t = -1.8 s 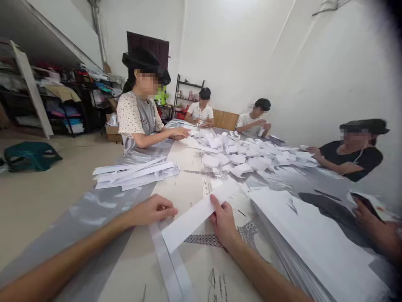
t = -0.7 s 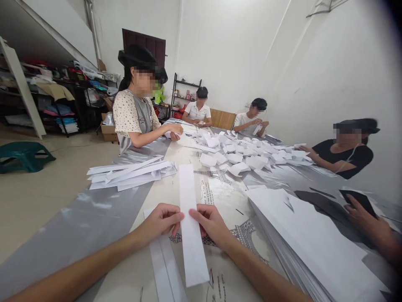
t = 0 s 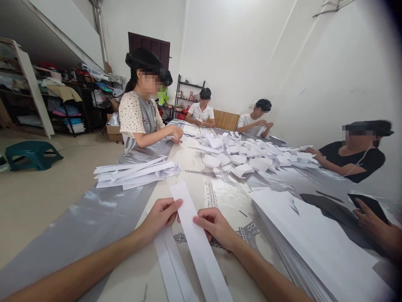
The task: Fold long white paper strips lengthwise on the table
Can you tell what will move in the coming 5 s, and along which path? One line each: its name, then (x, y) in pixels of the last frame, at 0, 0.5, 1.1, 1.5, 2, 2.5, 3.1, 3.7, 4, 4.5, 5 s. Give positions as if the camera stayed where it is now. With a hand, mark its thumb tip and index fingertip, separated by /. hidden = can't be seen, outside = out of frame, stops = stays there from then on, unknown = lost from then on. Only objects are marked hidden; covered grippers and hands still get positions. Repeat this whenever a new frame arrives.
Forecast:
long white paper strip: (197, 237) (199, 244) (196, 228) (197, 220) (196, 213) (197, 229) (194, 261) (192, 259) (192, 263) stops
left hand: (183, 199)/(177, 221) (179, 197)/(167, 215) (184, 201)/(178, 219) (190, 211)/(182, 226) (192, 217)/(184, 229) (169, 187)/(168, 198) (185, 203)/(181, 213) (184, 203)/(181, 213) (186, 209)/(181, 220) stops
right hand: (193, 217)/(201, 232) (193, 217)/(199, 230) (196, 212)/(202, 226) (198, 209)/(201, 223) (198, 210)/(204, 224) (195, 224)/(205, 235) (191, 207)/(193, 219) (189, 201)/(189, 209) (186, 206)/(188, 214) stops

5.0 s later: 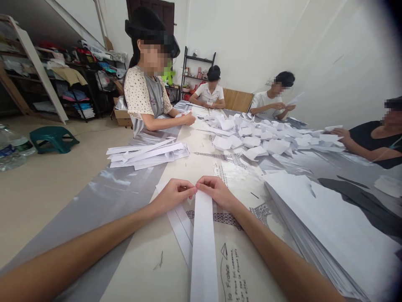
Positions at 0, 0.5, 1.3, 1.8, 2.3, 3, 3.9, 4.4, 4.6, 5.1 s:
long white paper strip: (204, 238) (205, 237) (204, 235) (206, 232) (209, 229) (212, 222) (209, 208) (207, 199) stops

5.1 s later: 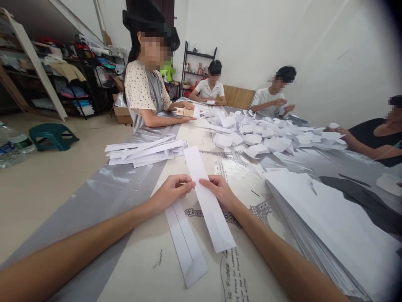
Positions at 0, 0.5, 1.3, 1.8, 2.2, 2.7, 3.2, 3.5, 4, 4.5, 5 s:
long white paper strip: (205, 195) (205, 191) (202, 184) (198, 179) (198, 174) (196, 170) (195, 167) (195, 166) (192, 162) (191, 160) (189, 156)

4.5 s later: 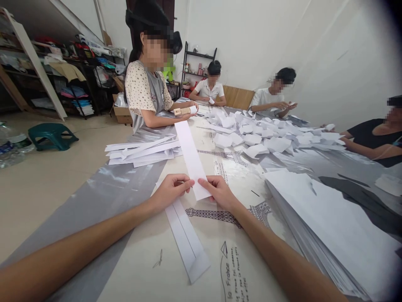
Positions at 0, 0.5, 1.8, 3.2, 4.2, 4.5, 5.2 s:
long white paper strip: (192, 160) (189, 156) (180, 154) (193, 167) (198, 190) (211, 190) (208, 189)
left hand: (196, 180)/(187, 191) (197, 183)/(189, 194) (193, 176)/(188, 186) (192, 175)/(186, 185) (186, 169)/(182, 178) (190, 179)/(187, 191) (199, 198)/(202, 188)
right hand: (199, 180)/(202, 194) (198, 181)/(202, 193) (200, 191)/(205, 198) (196, 199)/(205, 205) (202, 186)/(193, 185) (208, 183)/(200, 178) (208, 185)/(201, 178)

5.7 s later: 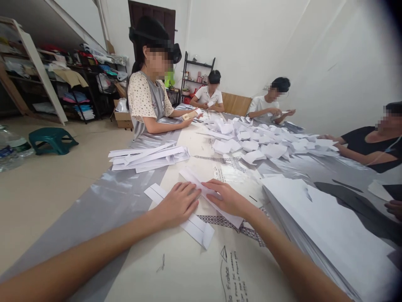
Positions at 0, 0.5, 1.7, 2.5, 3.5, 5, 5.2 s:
left hand: (198, 201)/(203, 195) (199, 202)/(204, 199) (201, 209)/(206, 205) (199, 206)/(201, 205) (199, 206)/(203, 203) stops
right hand: (209, 195)/(199, 187) (221, 193)/(208, 190) (213, 210)/(204, 196) (214, 208)/(204, 193) (210, 212)/(203, 191) (208, 219)/(201, 195) unknown

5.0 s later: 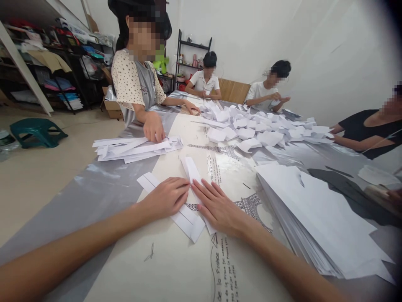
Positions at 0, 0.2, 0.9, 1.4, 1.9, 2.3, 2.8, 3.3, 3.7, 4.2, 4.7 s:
folded white paper strip with center seam: (171, 206) (171, 206) (171, 206) (171, 206) (169, 208) (168, 208) (167, 210) (164, 209) (162, 208) (168, 214) (170, 216)
left hand: (188, 193)/(194, 191) (188, 192)/(194, 191) (188, 195)/(197, 189) (188, 197)/(195, 193) (190, 199)/(192, 197) (188, 201)/(193, 193) (188, 202)/(192, 191) (185, 205)/(195, 196) (183, 205)/(195, 200) (195, 218)/(199, 208) (204, 232)/(201, 204)

